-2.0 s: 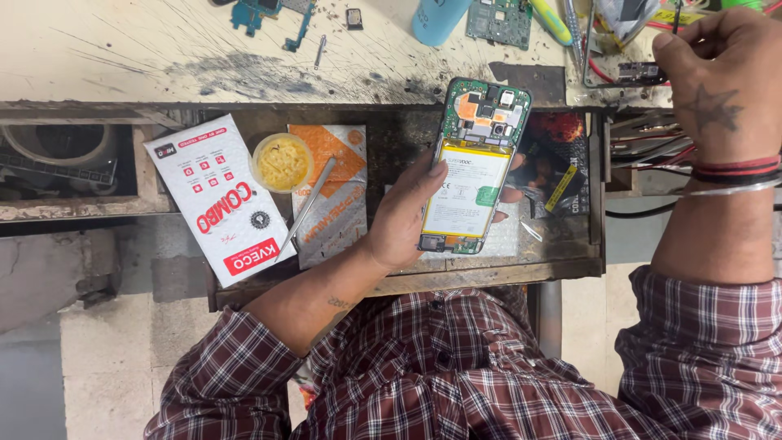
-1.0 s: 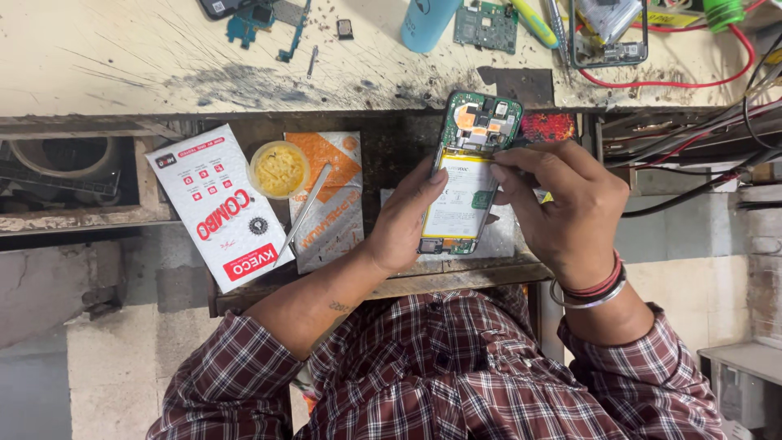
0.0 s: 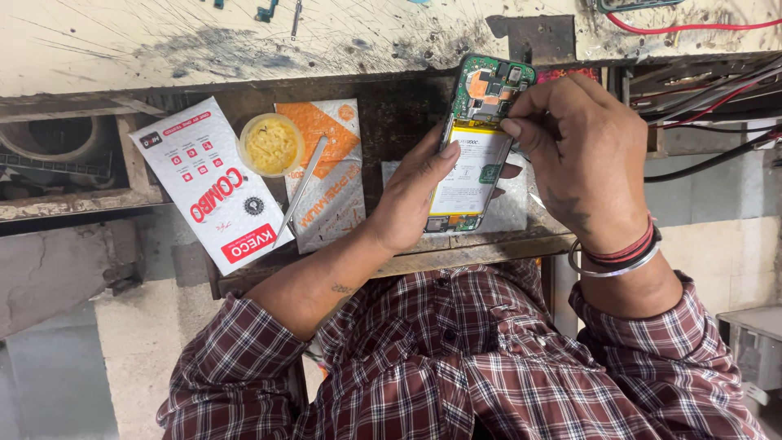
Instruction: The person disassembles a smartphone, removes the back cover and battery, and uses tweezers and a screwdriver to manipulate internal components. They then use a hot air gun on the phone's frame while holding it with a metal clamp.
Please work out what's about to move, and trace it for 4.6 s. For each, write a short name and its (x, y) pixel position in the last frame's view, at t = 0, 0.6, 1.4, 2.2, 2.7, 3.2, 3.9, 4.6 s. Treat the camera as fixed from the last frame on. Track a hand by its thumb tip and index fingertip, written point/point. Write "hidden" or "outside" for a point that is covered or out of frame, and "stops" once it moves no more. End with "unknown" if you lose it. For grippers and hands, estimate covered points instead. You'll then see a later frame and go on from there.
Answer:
smartphone chassis with battery and silver frame: (478, 144) (472, 134) (443, 125) (434, 123) (422, 120) (430, 123) (432, 152) (450, 180)
left hand: (451, 146)/(489, 117) (443, 137)/(483, 103) (419, 140)/(445, 95) (412, 139)/(432, 90) (385, 125)/(440, 95) (395, 127)/(453, 99) (430, 136)/(462, 102) (447, 151)/(488, 172)
right hand: (506, 121)/(526, 115) (520, 162)/(540, 153) (476, 201)/(481, 189) (469, 195)/(472, 187) (475, 200)/(473, 197) (466, 203)/(461, 194) (436, 241)/(446, 199) (489, 144)/(492, 119)

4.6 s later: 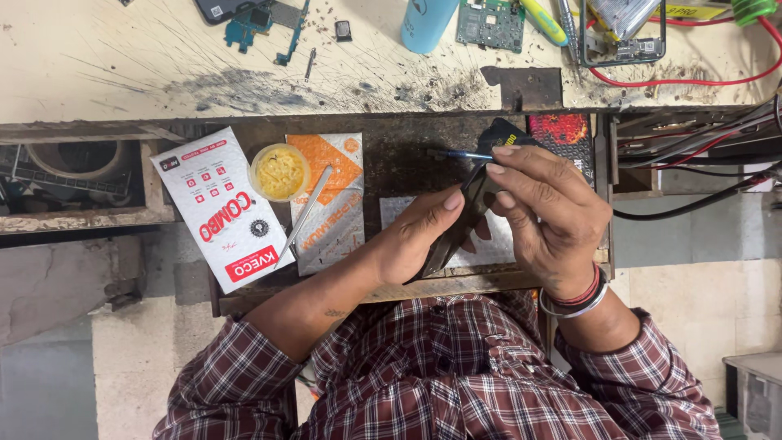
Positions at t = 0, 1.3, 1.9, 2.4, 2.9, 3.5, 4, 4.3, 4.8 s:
smartphone chassis with battery and silver frame: (455, 220) (476, 200) (493, 204) (501, 208) (504, 210) (502, 214) (455, 206) (444, 192) (454, 192)
black phone display panel: (457, 225) (482, 199) (499, 204) (507, 211) (511, 212) (508, 218) (464, 209) (454, 197) (466, 196)
left hand: (452, 194)/(492, 212) (470, 211)/(499, 191) (482, 218)/(507, 184) (485, 226)/(507, 185) (491, 231)/(512, 187) (491, 232)/(510, 190) (435, 181)/(487, 182) (415, 169)/(462, 166) (422, 171)/(453, 139)
right hand: (491, 188)/(494, 167) (509, 193)/(511, 184) (486, 235)/(526, 190) (493, 238)/(531, 200) (506, 234)/(541, 201) (515, 231)/(522, 204) (508, 212)/(533, 187) (460, 251)/(470, 231) (474, 244)/(476, 244)

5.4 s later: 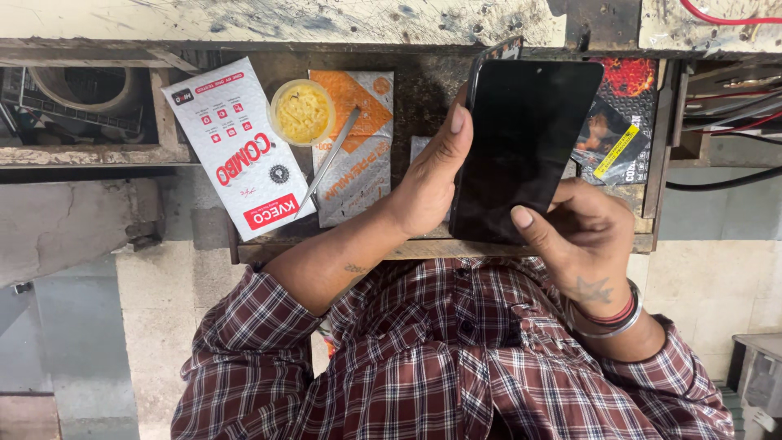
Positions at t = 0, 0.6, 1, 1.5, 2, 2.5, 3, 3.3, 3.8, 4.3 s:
smartphone chassis with battery and silver frame: (491, 134) (463, 119) (448, 127) (438, 126) (437, 122) (440, 115) (428, 104) stops
black phone display panel: (520, 152) (460, 276) (365, 178) (346, 177) (354, 180) (373, 185) (376, 180) (370, 182) (374, 184) (382, 184)
left hand: (459, 117)/(488, 76) (404, 100)/(490, 76) (402, 128)/(460, 117) (379, 147)/(435, 133) (418, 98)/(473, 79) (413, 92)/(470, 73) (383, 79)/(449, 59) (381, 84)/(446, 68) (379, 98)/(442, 91) (392, 65)/(455, 58)
right hand: (519, 212)/(525, 203) (431, 274)/(460, 220) (421, 287)/(405, 269) (438, 265)/(443, 252) (448, 232)/(454, 217) (442, 223)/(458, 208) (448, 219)/(453, 200) (448, 216)/(458, 199) (440, 215)/(453, 197) (443, 211)/(454, 195)

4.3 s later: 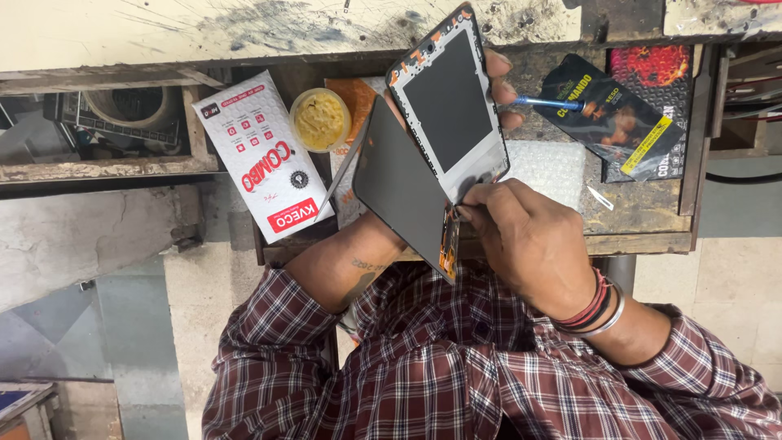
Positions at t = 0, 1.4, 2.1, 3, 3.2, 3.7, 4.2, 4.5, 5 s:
smartphone chassis with battery and silver frame: (451, 104) (442, 103) (445, 102) (439, 97) (439, 98) (443, 105) (444, 105) (444, 105) (431, 100)
black phone display panel: (406, 186) (392, 176) (398, 178) (404, 172) (408, 174) (384, 175) (387, 174) (385, 174) (373, 177)
left hand: (414, 70)/(477, 59) (378, 72)/(464, 58) (394, 73)/(466, 58) (403, 77)/(462, 54) (401, 86)/(455, 60) (383, 69)/(462, 57) (375, 74)/(461, 56) (386, 66)/(457, 52) (366, 67)/(439, 55)
right hand: (466, 211)/(477, 195) (475, 203)/(482, 188) (464, 206)/(477, 186) (469, 210)/(468, 184) (482, 200)/(480, 178) (463, 207)/(483, 184) (472, 215)/(469, 191) (477, 206)/(479, 187) (465, 218)/(461, 198)

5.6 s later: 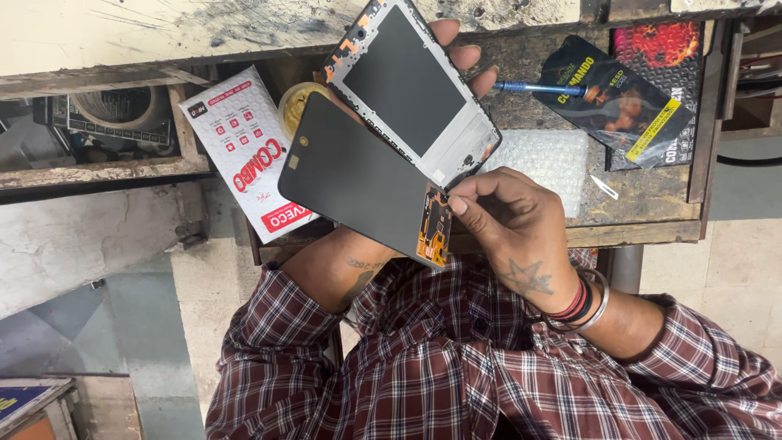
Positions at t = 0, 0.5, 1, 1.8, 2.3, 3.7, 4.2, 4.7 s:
smartphone chassis with battery and silver frame: (413, 92) (408, 90) (407, 88) (415, 88) (415, 84) (430, 88) stops
black phone display panel: (364, 178) (366, 184) (362, 183) (363, 179) (367, 172) (465, 85) (477, 88) (519, 82)
left hand: (347, 75)/(419, 48) (354, 79)/(412, 47) (358, 81)/(412, 40) (363, 63)/(422, 33) (357, 52)/(421, 29) (364, 78)/(452, 56) (362, 80)/(437, 51) (359, 77)/(426, 44)
right hand: (455, 202)/(457, 195) (455, 204)/(453, 192) (454, 201)/(455, 187) (464, 191)/(466, 189) (597, 42)/(627, 44) (515, 169)/(485, 157) (514, 170)/(491, 148) (544, 164)/(516, 145)

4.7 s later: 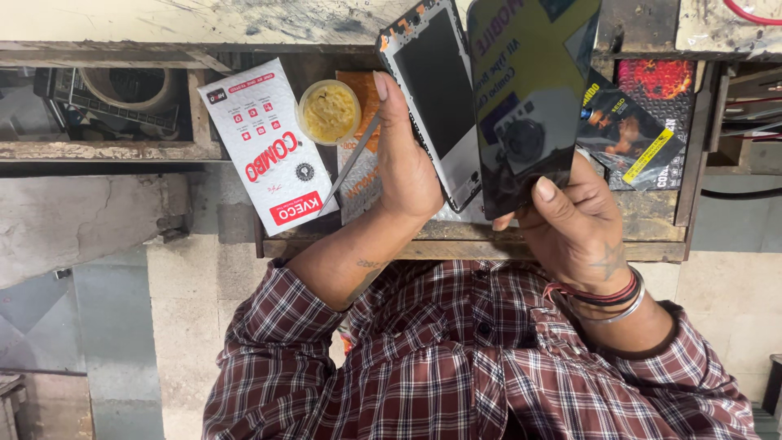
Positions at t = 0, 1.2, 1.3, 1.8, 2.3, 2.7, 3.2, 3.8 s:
smartphone chassis with battery and silver frame: (437, 103) (485, 158) (485, 158) (490, 156) (481, 158) (481, 156) (492, 187) (500, 197)
left hand: (375, 85)/(440, 60) (460, 105)/(523, 89) (461, 105)/(523, 87) (463, 102)/(528, 84) (455, 106)/(521, 90) (442, 99)/(518, 87) (454, 132)/(479, 102) (466, 184)/(467, 157)
right hand: (547, 182)/(521, 163) outside outside outside outside (717, 71)/(738, 58) (554, 220)/(536, 210) (591, 218)/(600, 195)

